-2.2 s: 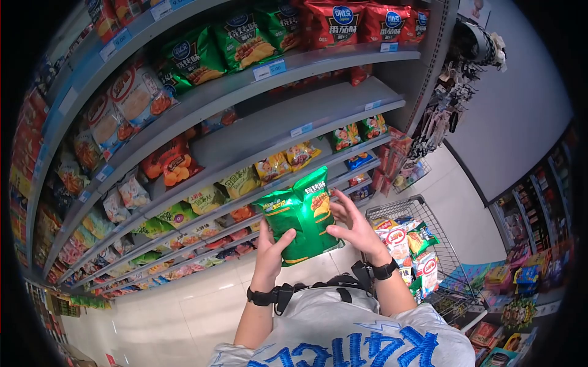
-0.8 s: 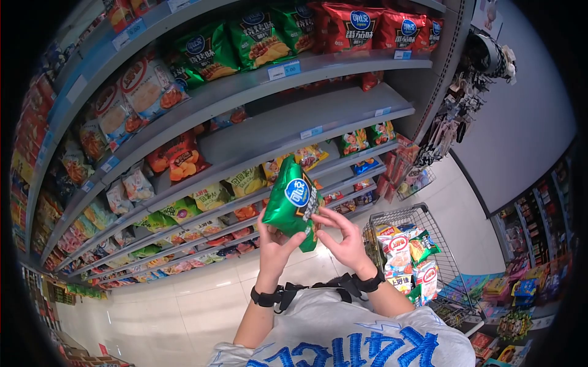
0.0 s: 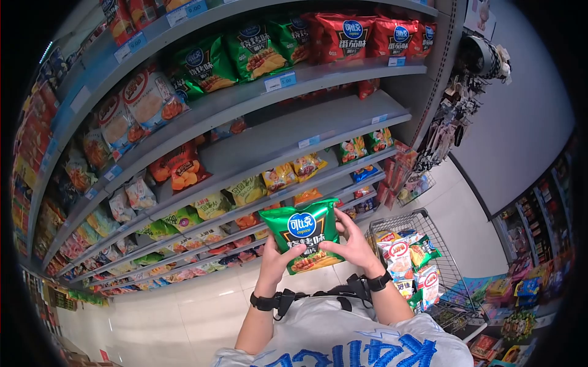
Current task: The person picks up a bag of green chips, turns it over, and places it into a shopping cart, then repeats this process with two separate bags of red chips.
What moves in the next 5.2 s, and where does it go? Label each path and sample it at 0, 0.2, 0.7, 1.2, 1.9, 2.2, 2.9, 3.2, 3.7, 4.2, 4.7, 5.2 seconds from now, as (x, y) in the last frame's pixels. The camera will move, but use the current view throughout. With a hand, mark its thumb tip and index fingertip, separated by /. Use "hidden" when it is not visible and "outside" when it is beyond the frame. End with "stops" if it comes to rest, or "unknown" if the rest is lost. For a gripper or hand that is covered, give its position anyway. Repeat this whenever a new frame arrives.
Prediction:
green chip bag: (305, 235) (303, 235) (296, 240) (284, 237) (282, 246) (296, 254) (387, 266) (414, 275) (412, 283) (407, 283) stops
wire shopping cart: (424, 268) (424, 268) (424, 268) (424, 268) (424, 268) (424, 268) (424, 268) (424, 268) (424, 268) (424, 268) (424, 268) (419, 288)
left hand: (303, 247)/(290, 224) (302, 249)/(287, 222) (295, 266)/(280, 229) (261, 242)/(249, 223) (245, 240)/(246, 227) (266, 246)/(267, 233) (382, 276)/(389, 249) (418, 284)/(418, 266) (417, 289)/(416, 276) (403, 287)/(406, 275) (387, 276)/(387, 270) (361, 262)/(363, 256)
right hand: (321, 247)/(333, 207) (321, 246)/(328, 213) (315, 256)/(317, 218) (307, 236)/(316, 205) (296, 236)/(292, 233) (312, 245)/(307, 247) (404, 279)/(409, 264) (426, 288)/(430, 281) (411, 297)/(413, 297) (404, 291)/(402, 290) (394, 308)/(395, 308) (389, 308)/(386, 316)

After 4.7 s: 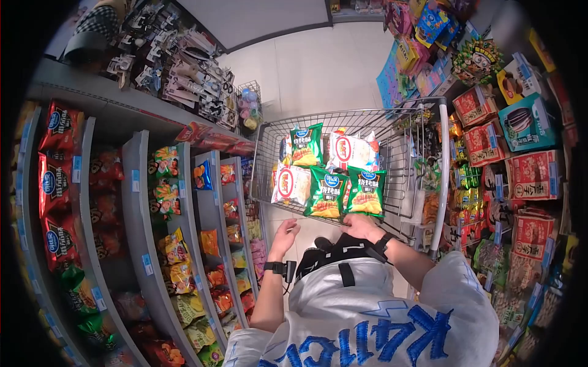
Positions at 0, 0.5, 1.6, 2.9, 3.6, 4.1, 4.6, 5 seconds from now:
red tomato chip bag: (61, 240) (61, 240) (61, 240) (61, 240) (61, 240) (61, 240) (58, 240) (65, 261)
wire shopping cart: (349, 170) (347, 172) (342, 140) (333, 107) (310, 98) (292, 91) stops
left hand: (299, 226)/(296, 219) (262, 266)/(260, 256) (276, 233)/(272, 225) (265, 222)/(261, 216) (184, 248)/(183, 239) (108, 252)/(101, 251) (69, 255)/(69, 272) (77, 261)/(71, 273)
right hand: (342, 230)/(346, 223) (339, 234)/(352, 234) (343, 196)/(355, 198) (337, 144)/(350, 145) (276, 160)/(280, 143) (98, 219)/(93, 216) (67, 241)/(54, 218) (73, 256)/(53, 245)

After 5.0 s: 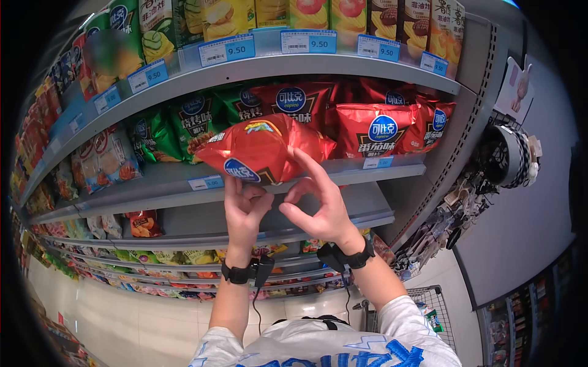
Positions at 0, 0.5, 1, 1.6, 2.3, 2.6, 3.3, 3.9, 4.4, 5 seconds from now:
red tomato chip bag: (262, 150) (284, 228) (294, 263) (337, 273) (359, 278) (358, 275) (297, 284) (292, 291) (310, 287) (294, 286)
left hand: (271, 196)/(245, 163) (273, 267)/(255, 218) (276, 271)/(282, 247) (328, 278)/(327, 261) (343, 289)/(329, 275) (353, 296)/(343, 283) (297, 296)/(287, 277) (281, 300)/(282, 285) (290, 301)/(278, 280) (291, 317)/(280, 289)
right hand: (285, 209)/(297, 149) (291, 266)/(309, 230) (295, 288)/(316, 256) (348, 284)/(347, 275) (368, 291)/(368, 272) (367, 288)/(368, 268) (333, 292)/(334, 279) (309, 304)/(310, 287) (313, 300)/(320, 284) (311, 306)/(313, 291)

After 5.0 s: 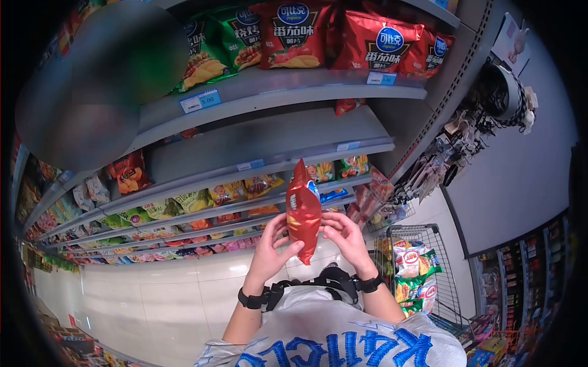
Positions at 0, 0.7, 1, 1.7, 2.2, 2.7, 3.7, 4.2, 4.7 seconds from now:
red tomato chip bag: (302, 211) (302, 228) (309, 229) (313, 244) (304, 233) (305, 241) (318, 239) (317, 238) (372, 239)
left hand: (303, 246)/(287, 216) (288, 243)/(281, 220) (292, 247)/(285, 225) (292, 261)/(285, 236) (290, 247)/(280, 225) (283, 243)/(279, 237) (286, 244)/(292, 239) (306, 257)/(291, 232) (364, 249)/(355, 228)
right hand: (324, 232)/(324, 215) (326, 239)/(338, 203) (326, 237)/(336, 209) (329, 256)/(325, 231) (326, 253)/(330, 230) (327, 247)/(328, 239) (348, 249)/(341, 239) (339, 252)/(343, 224) (390, 246)/(385, 236)

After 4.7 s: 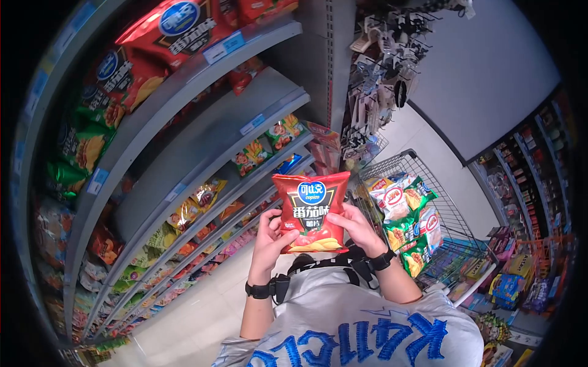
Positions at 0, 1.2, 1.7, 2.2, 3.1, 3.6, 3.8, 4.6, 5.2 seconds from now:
red tomato chip bag: (312, 213) (412, 207) (404, 198) stops
left hand: (297, 233)/(282, 212) (403, 209)/(399, 202) (398, 197)/(396, 187) (381, 209)/(381, 194) (372, 208)/(375, 201) (348, 189)/(349, 180) (314, 174)/(317, 162) (199, 66)/(156, 58) (188, 90)/(131, 80)
right hand: (329, 217)/(322, 207) (421, 222)/(421, 216) (403, 218)/(409, 211) (405, 216)/(411, 211) (390, 222)/(394, 218) (367, 202)/(367, 200) (344, 178)/(342, 173) (218, 44)/(230, 5) (218, 69)/(210, 36)

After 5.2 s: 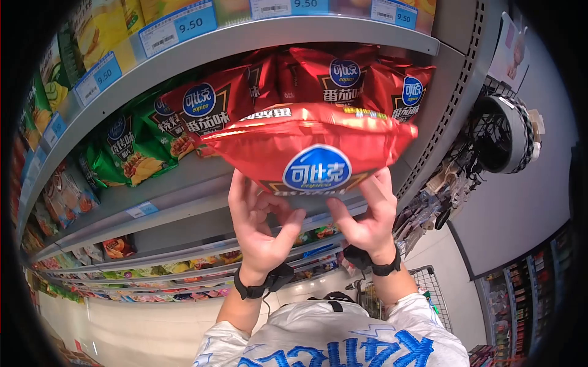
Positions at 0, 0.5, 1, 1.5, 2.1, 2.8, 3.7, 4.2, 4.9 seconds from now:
red tomato chip bag: (311, 151) (289, 233) (302, 256) (301, 271) (334, 274) (347, 270) (337, 290) (355, 275) (334, 284)
left hand: (297, 214)/(236, 162) (274, 265)/(240, 210) (288, 289)/(286, 242) (301, 290)/(298, 264) (332, 293)/(316, 264) (349, 312)/(328, 281) (325, 308)/(312, 283) (343, 316)/(334, 296) (330, 312)/(313, 285)
right hand: (333, 204)/(343, 169) (286, 279)/(328, 212) (312, 280)/(350, 251) (307, 298)/(318, 260) (339, 291)/(342, 263) (357, 295)/(366, 260) (354, 303)/(352, 272) (359, 292)/(365, 268) (362, 287)/(370, 263)

